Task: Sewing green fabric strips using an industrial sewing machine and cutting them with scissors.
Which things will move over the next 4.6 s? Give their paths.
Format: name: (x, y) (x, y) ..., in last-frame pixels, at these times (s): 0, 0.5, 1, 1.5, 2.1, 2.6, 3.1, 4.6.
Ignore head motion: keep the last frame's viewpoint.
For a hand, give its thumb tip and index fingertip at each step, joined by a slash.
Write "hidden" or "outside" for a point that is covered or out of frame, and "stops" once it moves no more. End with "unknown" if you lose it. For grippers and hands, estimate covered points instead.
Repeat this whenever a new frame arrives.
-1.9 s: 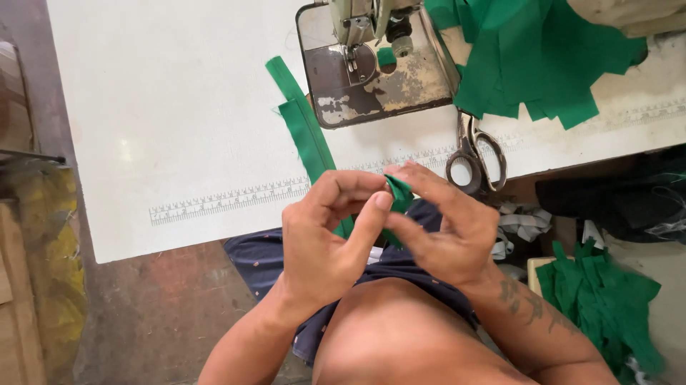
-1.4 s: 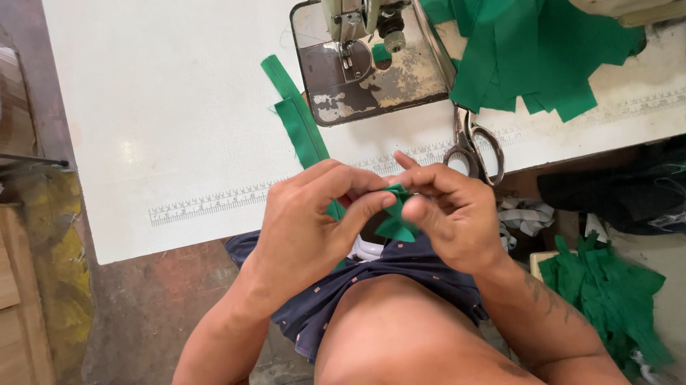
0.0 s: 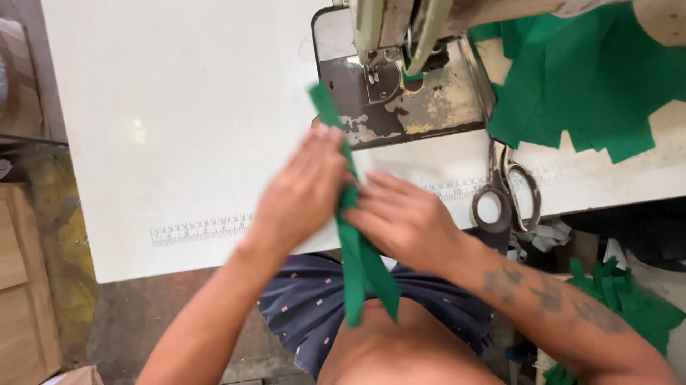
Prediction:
green zipper with attached fabric: (345, 198) (368, 182) (364, 198) (368, 198) (369, 195) stops
green fabric strip: (367, 248) (382, 205) (392, 204) (392, 202) (391, 210) (392, 213) (394, 218) (395, 203)
left hand: (355, 169)/(342, 155) (371, 149)/(365, 141) (384, 139)/(367, 154) (389, 131)/(382, 132) (392, 131)/(378, 133) (392, 133)/(377, 132) (383, 129)/(375, 126) (374, 186)/(376, 158)
right hand: (349, 218)/(342, 216) (388, 209)/(378, 201) (426, 245)/(382, 226) (405, 228)/(387, 216) (405, 226)/(390, 214) (375, 191)/(378, 167) (373, 195)/(376, 166) (374, 206)/(385, 170)

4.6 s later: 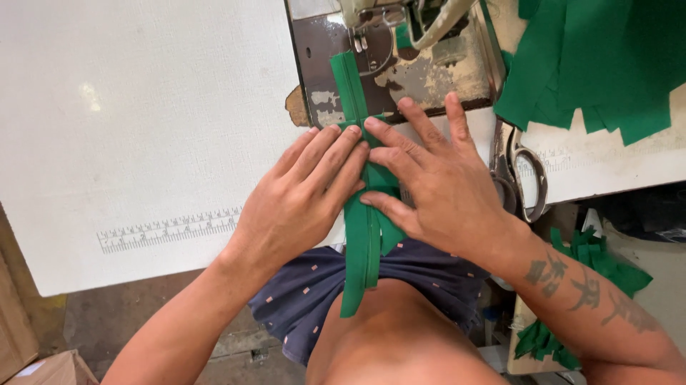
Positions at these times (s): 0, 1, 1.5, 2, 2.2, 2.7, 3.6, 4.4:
green zipper with attached fabric: (359, 192) (360, 158) (361, 156) (364, 145) stops
green fabric strip: (386, 198) (389, 140) (389, 135) (394, 141) (395, 143) stops
left hand: (362, 180)/(364, 146) (350, 125)/(361, 91) (367, 134)/(364, 95) (363, 118)/(361, 82) (362, 122)/(363, 82) (358, 110)/(362, 78) (367, 123)/(362, 81) (364, 125)/(368, 84)
right hand: (362, 200)/(374, 158) (371, 153)/(367, 70) (372, 151)/(374, 60) (379, 138)/(391, 106) (381, 129)/(381, 64) (382, 123)/(379, 60) (378, 122)/(383, 48) (377, 123)/(380, 57)

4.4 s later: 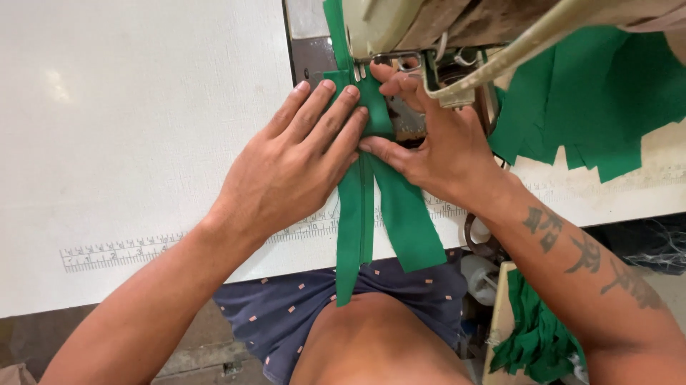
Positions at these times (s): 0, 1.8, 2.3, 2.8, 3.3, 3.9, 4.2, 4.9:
left hand: (359, 152)/(366, 112) (358, 145)/(361, 116) (361, 148)/(363, 115) (360, 150)/(364, 115) (355, 148)/(363, 115) (337, 153)/(352, 119) (353, 150)/(360, 114) (357, 151)/(363, 112)

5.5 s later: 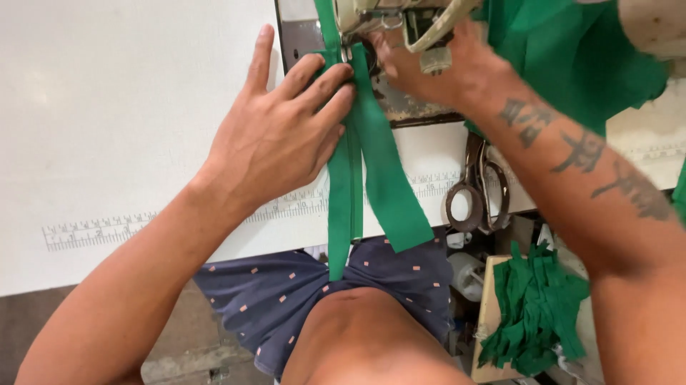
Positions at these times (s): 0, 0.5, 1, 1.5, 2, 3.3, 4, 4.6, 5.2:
green zipper with attached fabric: (347, 141) (347, 139) (346, 137) (343, 140) (343, 141) (339, 143) (342, 141) (338, 144) (332, 108)
green fabric strip: (378, 150) (381, 154) (376, 157) (365, 156) (369, 156) (365, 154) (363, 151) (361, 148) (357, 111)
left hand: (345, 128)/(346, 94) (348, 132)/(352, 91) (351, 156)/(352, 95) (352, 190)/(339, 133) (358, 197)/(353, 144) (360, 222)/(361, 160) (359, 223)/(361, 168) (356, 225)/(353, 159) (348, 199)/(347, 133)
right hand: (383, 64)/(424, 19) (624, 88)/(638, 71) (402, 182)/(433, 152) (381, 252)/(367, 242) (373, 255)/(370, 242) (370, 255)/(363, 243) (373, 177)/(359, 137) (360, 192)/(350, 147) (364, 169)/(348, 126)

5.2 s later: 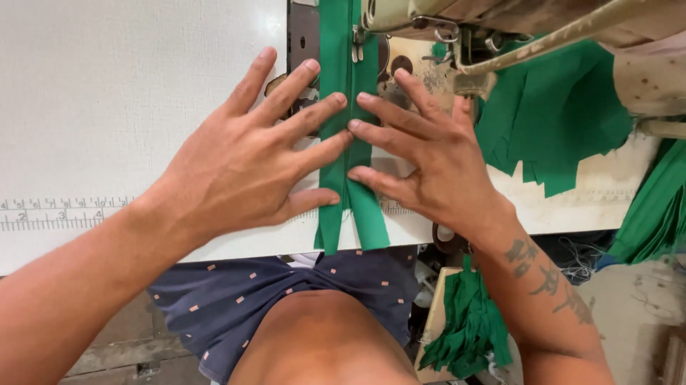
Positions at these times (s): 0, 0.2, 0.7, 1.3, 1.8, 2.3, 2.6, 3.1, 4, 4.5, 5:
green zipper with attached fabric: (336, 105) (335, 95) (336, 81) (337, 79) (338, 85) (336, 86) (336, 82) (336, 60) (339, 9) (349, 5) outside
green fabric strip: (362, 112) (361, 101) (365, 95) (365, 92) (365, 97) (361, 97) (363, 91) (363, 67) (365, 56) (364, 55) (370, 58)
left hand: (339, 205)/(349, 135) (340, 187)/(350, 116) (341, 170)/(350, 102) (346, 179)/(351, 144) (343, 194)/(349, 162) (335, 193)/(349, 163) (341, 190)/(349, 165) (338, 177)/(341, 143) (317, 90)/(339, 79) (351, 26)/outside (378, 1)/outside
right hand: (357, 174)/(351, 127) (360, 156)/(353, 109) (365, 202)/(376, 206) (363, 209)/(362, 215) (355, 209)/(359, 220) (381, 174)/(394, 159) (350, 186)/(351, 146) (359, 168)/(351, 134) (354, 159)/(350, 121) (347, 153)/(349, 108) (358, 180)/(368, 104)

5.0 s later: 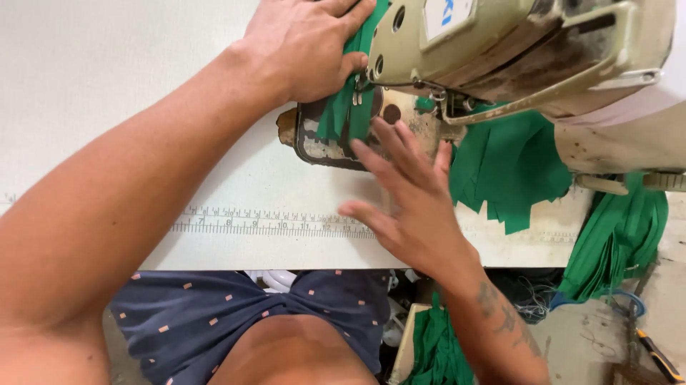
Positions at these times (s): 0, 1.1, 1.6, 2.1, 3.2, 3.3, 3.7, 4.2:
green zipper with attached fabric: (362, 37) (355, 28) outside (97, 56) (175, 197) (175, 196) (175, 196) (161, 206)
green fabric strip: (363, 102) (362, 35) outside (128, 72) (240, 187) (243, 185) (243, 185) (161, 230)
large metal scissors: (452, 227) (452, 227) (452, 227) (452, 227) (340, 268) (336, 261) (347, 262) (367, 254)
left hand: (376, 58)/outside (372, 10)/outside outside (176, 124)/(73, 26) (282, 272)/(236, 185) (280, 272)/(236, 186) (281, 271)/(236, 187) (318, 242)/(253, 157)

